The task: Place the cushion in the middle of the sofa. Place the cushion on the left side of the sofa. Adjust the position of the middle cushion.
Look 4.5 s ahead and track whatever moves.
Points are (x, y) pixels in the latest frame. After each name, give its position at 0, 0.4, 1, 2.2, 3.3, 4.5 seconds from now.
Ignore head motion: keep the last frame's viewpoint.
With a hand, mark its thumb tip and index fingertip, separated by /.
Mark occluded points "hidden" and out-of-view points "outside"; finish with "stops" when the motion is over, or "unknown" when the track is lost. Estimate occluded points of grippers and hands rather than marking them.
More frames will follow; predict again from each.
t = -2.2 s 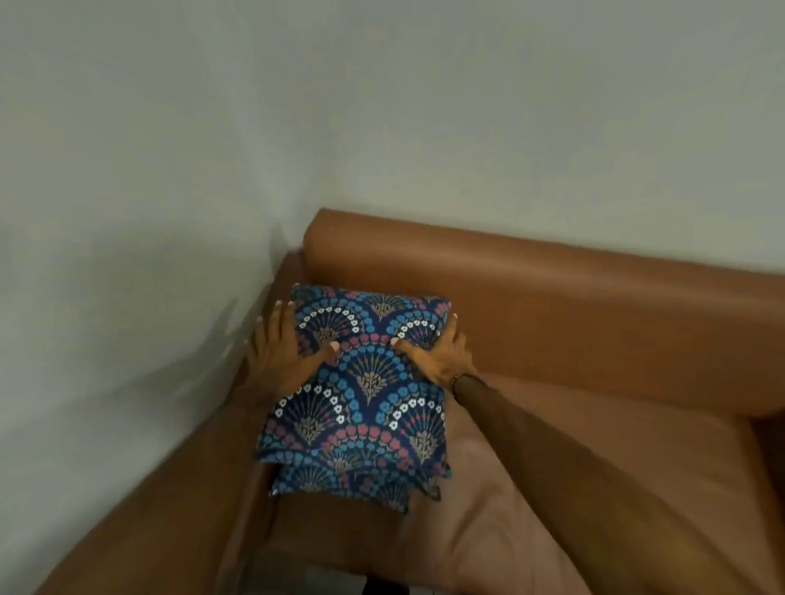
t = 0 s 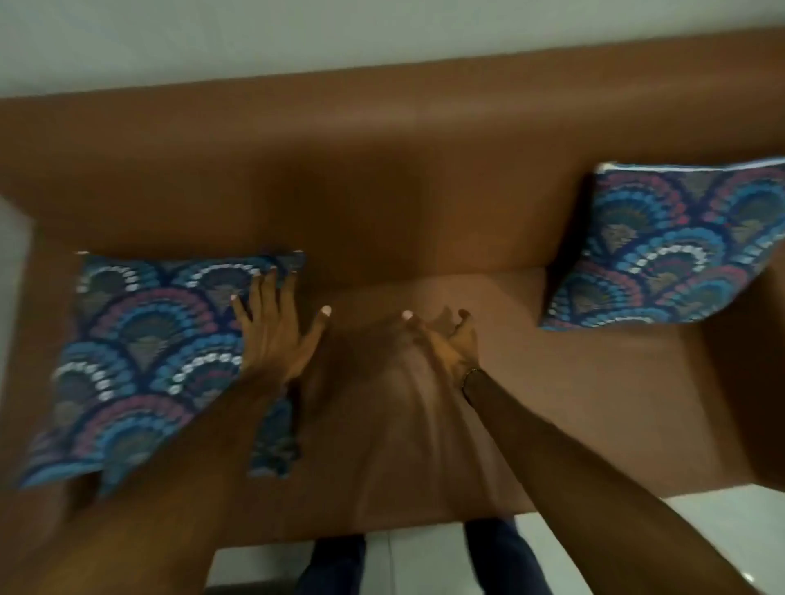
blue fan-patterned cushion: (166, 356) (156, 364) (368, 263) (422, 262) stops
blue fan-patterned cushion: (270, 448) (270, 448) (270, 448) (262, 382) (195, 307) (195, 307)
left hand: (330, 308)/(294, 278) (125, 316)/(68, 315) (331, 292)/(291, 255) (154, 342)/(130, 347) (279, 337)/(242, 325) (586, 305)/(561, 282)

